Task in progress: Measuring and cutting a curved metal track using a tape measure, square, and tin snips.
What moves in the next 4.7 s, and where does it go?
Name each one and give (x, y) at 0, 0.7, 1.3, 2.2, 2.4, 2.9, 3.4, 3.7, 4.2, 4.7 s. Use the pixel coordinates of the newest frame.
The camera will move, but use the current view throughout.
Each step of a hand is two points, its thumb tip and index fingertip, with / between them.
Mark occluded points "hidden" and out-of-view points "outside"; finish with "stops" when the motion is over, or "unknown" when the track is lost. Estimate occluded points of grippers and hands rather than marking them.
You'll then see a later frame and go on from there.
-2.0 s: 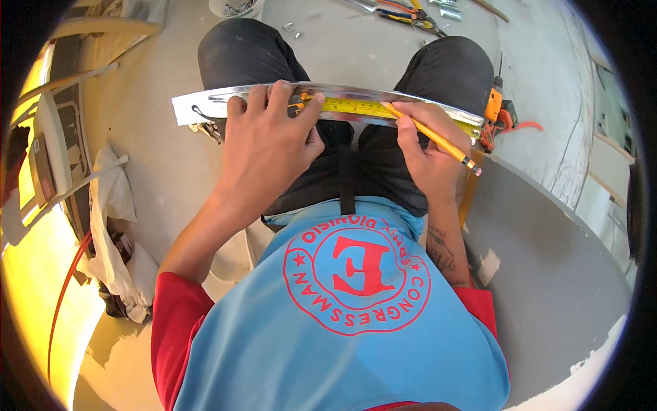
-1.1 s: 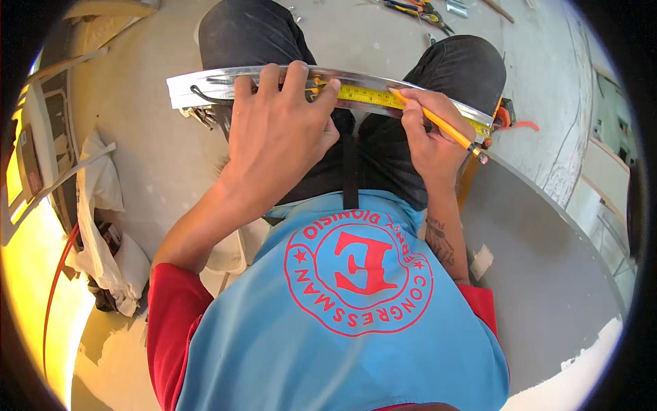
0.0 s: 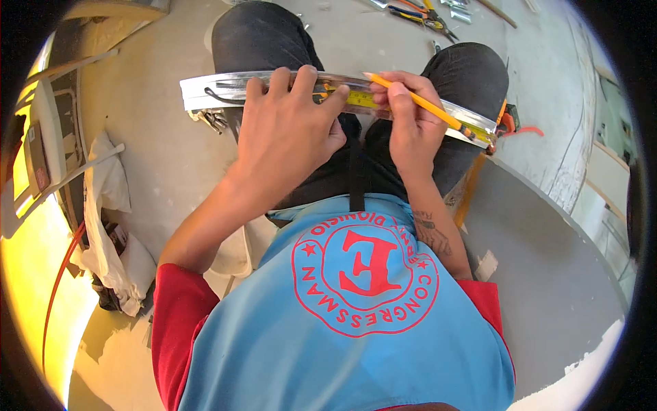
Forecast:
shiny ribbed metal track: (351, 88) (344, 85) (334, 90) (328, 89) (328, 87) (329, 86) (338, 89) (332, 92) stops
yellow and black tape measure: (304, 92) (238, 93) (251, 93) (256, 93) (257, 91) (257, 91) (249, 90) (258, 169) (393, 183) (491, 184)
yellow pencil: (421, 104) (440, 112) (395, 121) (382, 111) (381, 111) (381, 112) (453, 134) (488, 245) hidden hidden
left hand: (322, 118)/(341, 87) (250, 114)/(278, 80) (271, 119)/(279, 82) (273, 117)/(280, 82) (272, 117)/(280, 81) (270, 117)/(285, 80) (260, 112)/(280, 79) (279, 180)/(307, 145) (355, 139)/(371, 122) (159, 102)/(172, 93)
right hand: (399, 85)/(387, 73) (421, 93)/(411, 80) (366, 101)/(365, 87) (349, 93)/(344, 83) (349, 92)/(344, 82) (346, 93)/(343, 84) (433, 107)/(407, 96) (466, 243)/(455, 196) (367, 202)/(384, 128) (482, 210)/(469, 160)

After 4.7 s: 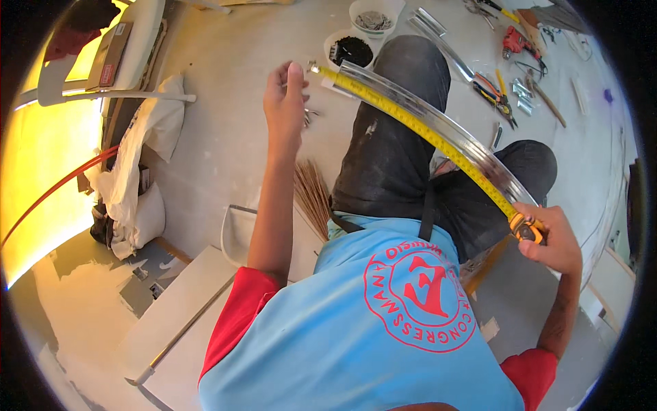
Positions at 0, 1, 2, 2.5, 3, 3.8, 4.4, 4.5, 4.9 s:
shiny ribbed metal track: (435, 121) (449, 147) (451, 147) (444, 147) (442, 170) (471, 123) stops
yellow and black tape measure: (529, 230) (532, 225) (538, 234) (527, 232) (518, 251) (546, 313) (478, 273) (480, 266) (477, 255)
left hand: (295, 63)/(301, 64) (357, 58)/(352, 58) (371, 41)/(360, 53) (365, 46)/(354, 60) (326, 74)/(313, 61) (451, 128)/(473, 102) (525, 206)/(520, 214) (524, 208)/(515, 216) (516, 210)/(507, 213)
right hand: (522, 245)/(514, 213) (522, 241)/(526, 193) (533, 247)/(527, 217) (521, 248)/(516, 230) (507, 264)/(508, 226) (539, 303)/(576, 310) (446, 272)/(494, 244) (445, 268)/(486, 240) (449, 258)/(467, 237)

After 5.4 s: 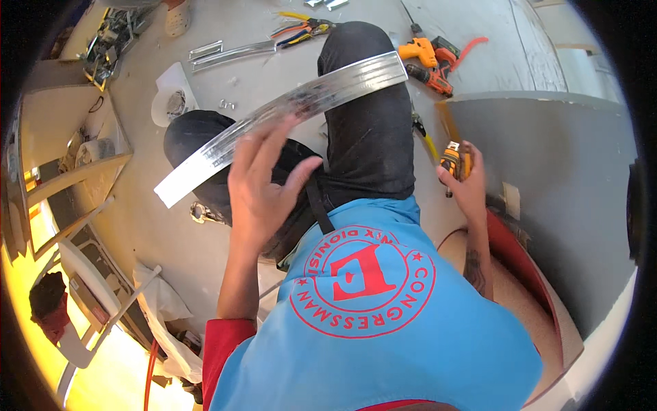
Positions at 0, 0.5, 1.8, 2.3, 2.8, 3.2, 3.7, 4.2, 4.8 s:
shiny ribbed metal track: (277, 113) (268, 107) (251, 129) (262, 129) (263, 117) (270, 109) (271, 109) (265, 104) (267, 105)
yellow pencil: hidden hidden (546, 146) (380, 73) (376, 56) (383, 64) (380, 59) (375, 49) (377, 47)
steel try square: hidden hidden (507, 70) (281, 106) (294, 98) (302, 91) (300, 84) (295, 77) (297, 76)
left hand: (308, 159)/(287, 113) (277, 116)/(270, 84) (414, 169)/(432, 121) (305, 176)/(281, 118) (308, 161)/(299, 106) (314, 161)/(307, 107) (306, 151)/(300, 96) (302, 135)/(291, 80) (306, 138)/(298, 81)
right hand: (435, 162)/(458, 137) (371, 123)/(382, 122) (504, 107)/(497, 108) (380, 94)/(358, 57) (376, 87)/(355, 57) (380, 86)/(351, 48) (381, 76)/(349, 45) (384, 68)/(341, 47) (383, 76)/(346, 50)

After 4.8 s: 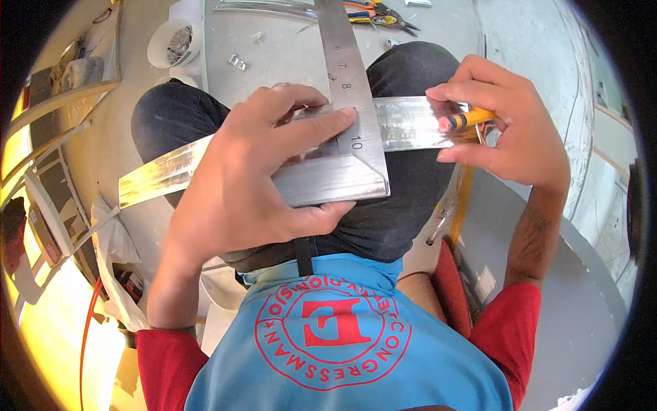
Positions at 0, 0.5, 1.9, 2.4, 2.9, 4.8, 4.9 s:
shiny ribbed metal track: (289, 136) (300, 140) (286, 187) (286, 187) (286, 187) (296, 166) (295, 166)
yellow and black tape measure: hidden hidden hidden (499, 258) (352, 292) (202, 220) (202, 223)
yellow pencil: (470, 118) (470, 148) hidden (511, 286) (441, 255) (531, 184) (539, 205)
steel try square: (355, 118) (356, 120) (363, 216) (372, 231) stops
left hand: (323, 194)/(349, 113) (320, 197)/(356, 130) (310, 223)/(314, 191) (425, 352)/(475, 245) (362, 294)/(370, 237) (216, 193)/(223, 154) (215, 196)/(223, 156)
right hand: (452, 154)/(432, 97) (437, 157)/(437, 101) (401, 146)/(411, 138) (483, 267)/(503, 212) (373, 265)/(384, 228) (546, 171)/(514, 131) (563, 222)/(522, 146)

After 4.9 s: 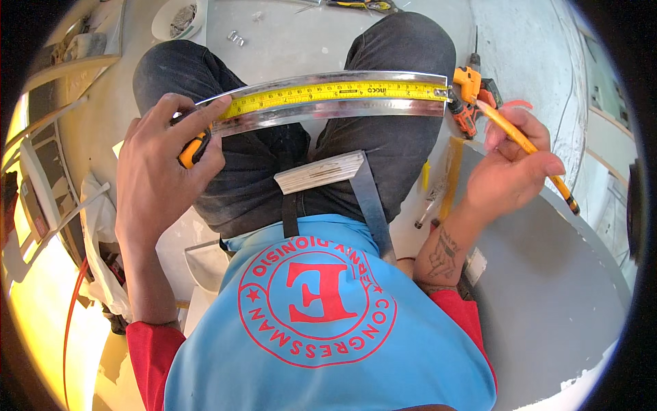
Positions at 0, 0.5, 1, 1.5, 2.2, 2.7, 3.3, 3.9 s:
shiny ribbed metal track: (287, 103) (274, 106) (274, 106) (274, 106) (274, 106) (280, 101) stops
yellow and black tape measure: (192, 144) (219, 225) (227, 230) (235, 234) stops
yellow pencil: (528, 150) (480, 197) (425, 258) (524, 300) (444, 156) (416, 150) (411, 147) (403, 140)
steel try square: (361, 180) (361, 180) (342, 198) (228, 317) (346, 76) (353, 73) stops
left hand: (206, 137)/(219, 99) (233, 238)/(230, 175) (297, 243)/(281, 160) (89, 373)/(53, 234) (321, 147)/(357, 114) (336, 145)/(359, 105) stops
right hand: (553, 160)/(505, 100) (471, 177)/(473, 168) (387, 237)/(423, 243) (497, 285)/(549, 263) (431, 125)/(440, 97) (396, 118)/(404, 98) (394, 115)/(401, 96) (384, 110)/(391, 89)

